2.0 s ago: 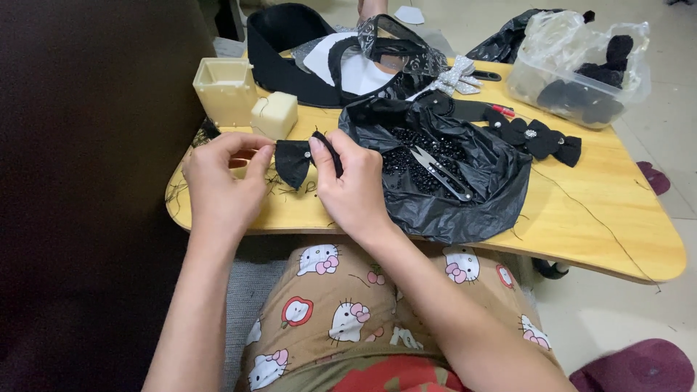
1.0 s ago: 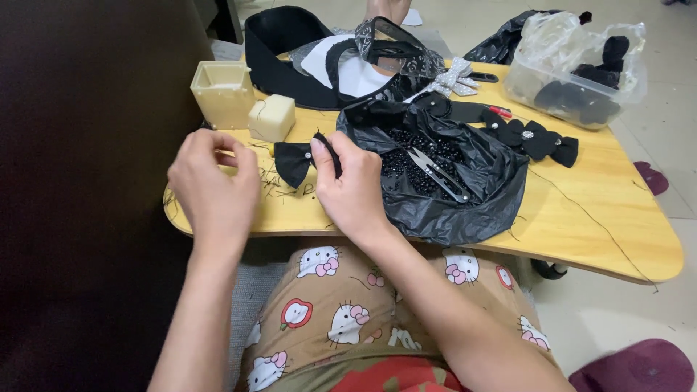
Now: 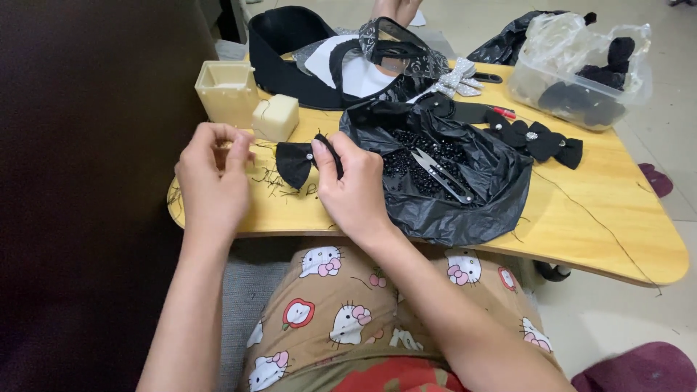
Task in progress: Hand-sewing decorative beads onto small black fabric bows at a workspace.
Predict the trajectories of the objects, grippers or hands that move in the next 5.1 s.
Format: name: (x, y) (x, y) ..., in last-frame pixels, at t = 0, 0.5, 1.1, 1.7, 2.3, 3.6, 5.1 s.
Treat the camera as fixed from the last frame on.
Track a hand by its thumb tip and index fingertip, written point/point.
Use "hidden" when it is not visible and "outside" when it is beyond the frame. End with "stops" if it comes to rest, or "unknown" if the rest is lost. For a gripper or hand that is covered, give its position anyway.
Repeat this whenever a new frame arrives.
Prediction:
left hand: (242, 138)/(244, 140) (270, 149)/(254, 131) (258, 154)/(251, 148) (241, 149)/(250, 163) (259, 163)/(258, 144) (276, 171)/(281, 173) (283, 169)/(282, 170)
right hand: (318, 138)/(319, 166) (312, 145)/(316, 170) (322, 137)/(319, 164) (330, 134)/(324, 158) (331, 134)/(325, 157) (334, 133)/(330, 156) (329, 135)/(323, 158)

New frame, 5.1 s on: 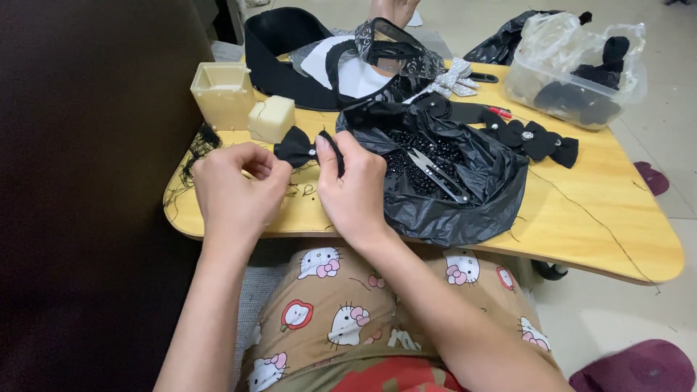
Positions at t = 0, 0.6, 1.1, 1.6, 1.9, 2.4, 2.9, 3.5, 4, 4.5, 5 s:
black fabric bow with rhinestone center: (308, 150) (315, 148) (310, 150) (284, 137) (283, 138) (279, 140) (275, 139) (269, 141) (258, 138) (264, 139) (273, 138)
left hand: (280, 170)/(279, 171) (296, 166)/(294, 171) (305, 167)/(299, 156) (260, 149)/(264, 151) (259, 147)/(262, 152) (258, 151)/(259, 153) (250, 148)/(256, 153) (245, 154)/(250, 156) (231, 151)/(238, 154) (236, 152)/(244, 156) (248, 150)/(254, 154)
right hand: (325, 136)/(319, 159) (325, 137)/(324, 155) (323, 133)/(323, 158) (285, 158)/(289, 159) (282, 168)/(284, 166) (299, 162)/(303, 164) (285, 175)/(288, 173) (280, 179)/(287, 173) (292, 170)/(295, 171) stops

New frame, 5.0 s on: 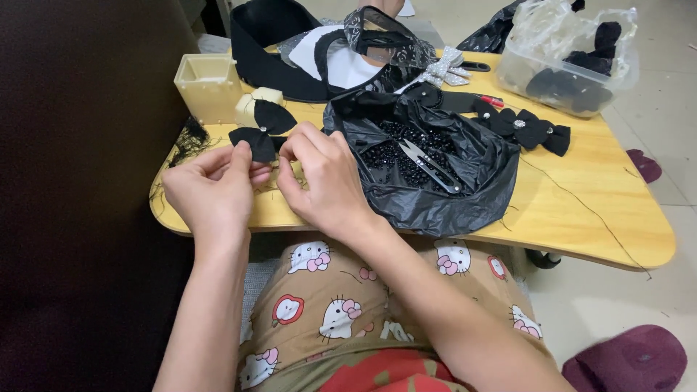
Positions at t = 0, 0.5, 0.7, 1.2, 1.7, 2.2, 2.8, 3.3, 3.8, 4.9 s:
black fabric bow with rhinestone center: (262, 131) (224, 119) (257, 123) (265, 126) (265, 130) (247, 127) (262, 130) (253, 127) (266, 129) (267, 135)
left hand: (237, 144)/(243, 148) (206, 143)/(214, 145) (232, 139)/(234, 138) (240, 142)/(244, 138) (238, 143)/(244, 141) (220, 142)/(224, 139) (231, 145)/(239, 143) (226, 145)/(228, 143) (239, 143)/(244, 143) (242, 148)/(245, 148)
right hand: (280, 163)/(284, 164) (294, 164)/(292, 154) (274, 162)/(282, 151) (285, 162)/(282, 164) (273, 165)/(276, 165) (284, 151)/(283, 157) (280, 161)/(280, 163) (271, 171)/(265, 164) (273, 160)/(269, 169) (294, 138)/(295, 152)

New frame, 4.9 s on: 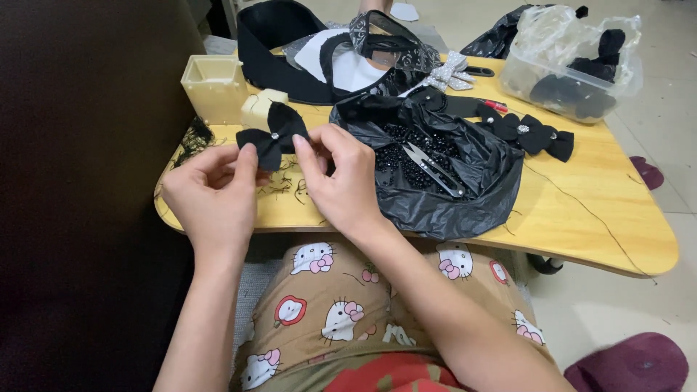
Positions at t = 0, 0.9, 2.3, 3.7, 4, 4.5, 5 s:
black fabric bow with rhinestone center: (273, 136) (247, 159) (250, 162) (259, 166) (256, 168) stops
left hand: (248, 149)/(252, 148) (255, 167)/(260, 165) (255, 170)/(262, 171) (262, 176)/(266, 181) (264, 179)/(270, 183) (261, 177)/(267, 182) (266, 157)/(267, 155)
right hand: (301, 140)/(301, 153) (286, 155)/(286, 163) (295, 159)/(292, 153) (301, 142)/(298, 152) (281, 159)/(290, 155) (294, 150)/(289, 158) (290, 151)/(282, 164)

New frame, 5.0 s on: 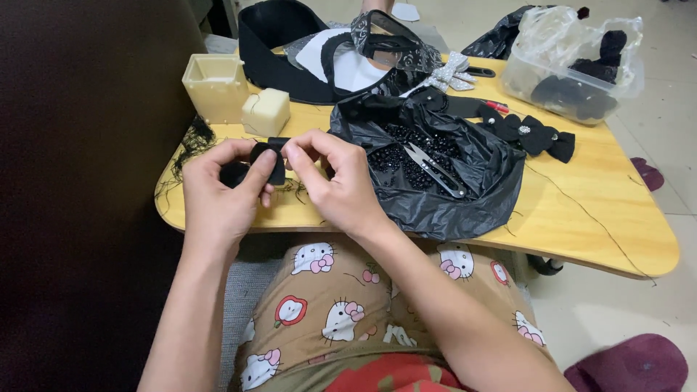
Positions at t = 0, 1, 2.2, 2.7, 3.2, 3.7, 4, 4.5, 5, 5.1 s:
right hand: (291, 151)/(283, 164) (305, 145)/(298, 155) (318, 138)/(311, 149) (286, 160)/(281, 166) (274, 169)/(286, 165) (303, 151)/(301, 161) (288, 159)/(288, 168) (321, 139)/(316, 144) (304, 152)/(298, 161) (301, 154)/(296, 164)

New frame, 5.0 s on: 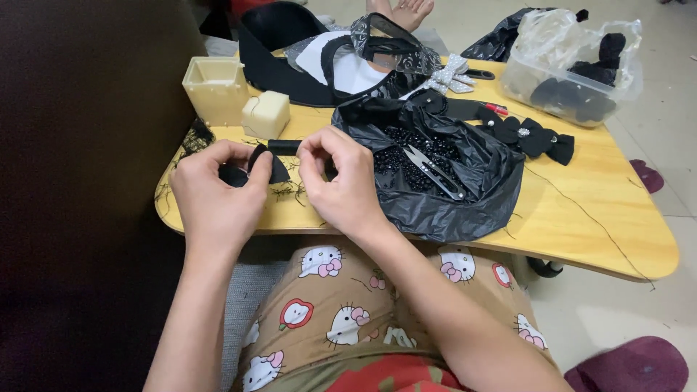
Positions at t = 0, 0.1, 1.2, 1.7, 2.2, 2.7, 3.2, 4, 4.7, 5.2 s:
black fabric bow with rhinestone center: (254, 170) (253, 170) (266, 172) (269, 176) (276, 178) (279, 189) (279, 183) (266, 190) (250, 172) (261, 179)
left hand: (259, 156)/(261, 160) (259, 156)/(260, 160) (276, 159)/(278, 162) (272, 167)/(275, 168) (281, 174)/(291, 178) (279, 176)/(287, 178) (285, 170)/(291, 169) (270, 179)/(278, 181) (262, 166)/(268, 160) (271, 164)/(278, 175)
right hand: (305, 153)/(299, 163) (302, 156)/(297, 165) (300, 156)/(298, 166) (299, 146)/(296, 158) (299, 146)/(298, 162) (282, 156)/(289, 171) (298, 141)/(299, 161) (278, 171)/(285, 176) (286, 155)/(272, 155) (287, 162)/(278, 164)

